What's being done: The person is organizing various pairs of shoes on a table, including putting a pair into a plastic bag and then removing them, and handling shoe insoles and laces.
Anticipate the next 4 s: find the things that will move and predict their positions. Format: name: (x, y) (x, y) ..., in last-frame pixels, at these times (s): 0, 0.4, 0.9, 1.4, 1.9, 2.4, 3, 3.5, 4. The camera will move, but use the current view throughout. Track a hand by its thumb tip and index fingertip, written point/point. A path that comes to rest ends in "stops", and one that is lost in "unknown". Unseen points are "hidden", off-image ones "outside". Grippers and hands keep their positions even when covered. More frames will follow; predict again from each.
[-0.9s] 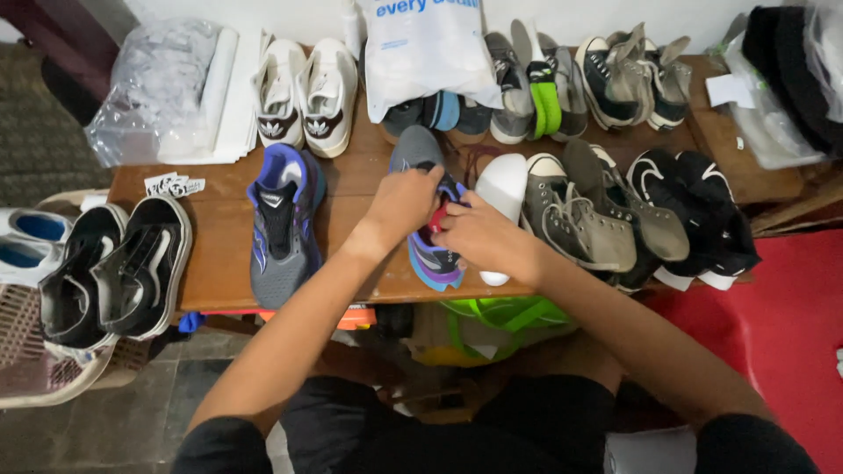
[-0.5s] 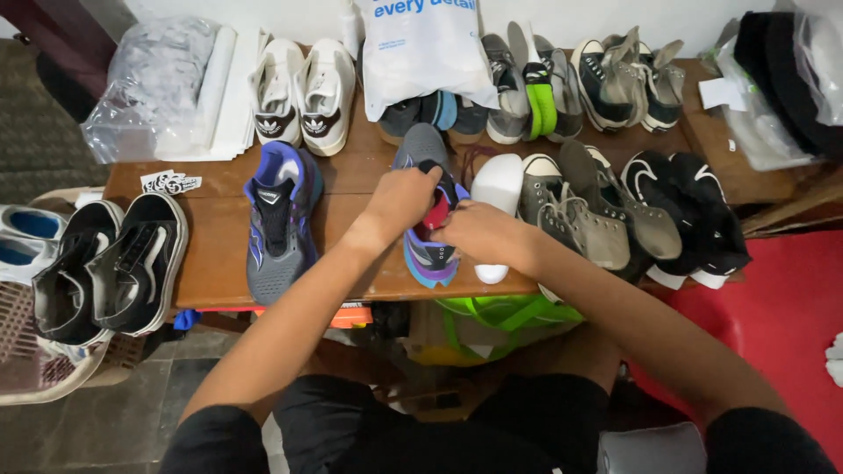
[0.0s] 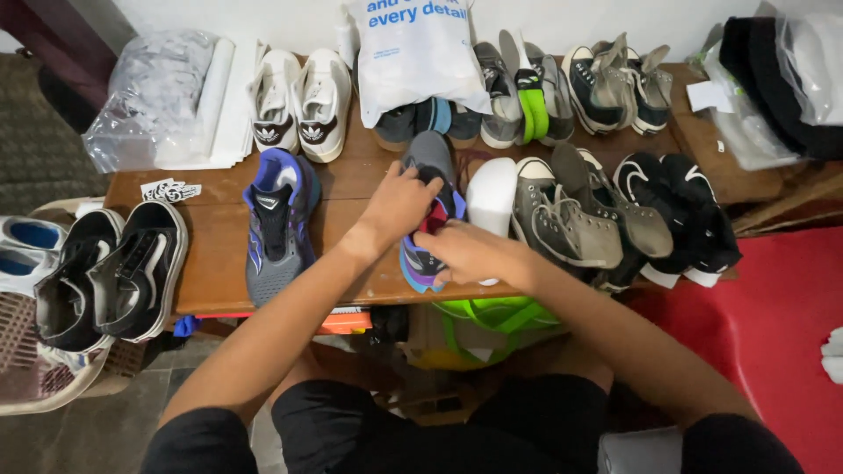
grey and purple running shoe: (429, 213) (433, 215) (412, 242) (364, 235) (357, 230) (355, 226) (338, 226) (324, 226) (324, 226)
grey and purple running shoe: (279, 226) (279, 226) (279, 226) (279, 226) (279, 226) (278, 225) (359, 202) (426, 220) (433, 221)
red insole: (433, 220) (438, 216) (435, 222) (370, 182) (349, 175) (353, 174) (334, 173) (319, 173) (319, 173)
left hand: (430, 204)/(439, 183) (431, 200)/(434, 186) (410, 215)/(411, 190) (378, 198)/(368, 210) (303, 193)/(290, 177) (276, 212)/(260, 200) (366, 175)/(342, 161) (434, 203)/(418, 190) (443, 213)/(442, 204)
right hand: (437, 277)/(419, 248) (419, 279)/(415, 245) (467, 225)/(454, 228) (384, 163)/(367, 169) (371, 195)/(384, 164) (342, 268)/(383, 209) (320, 284)/(335, 241) (468, 287)/(474, 267) (495, 247)/(504, 216)

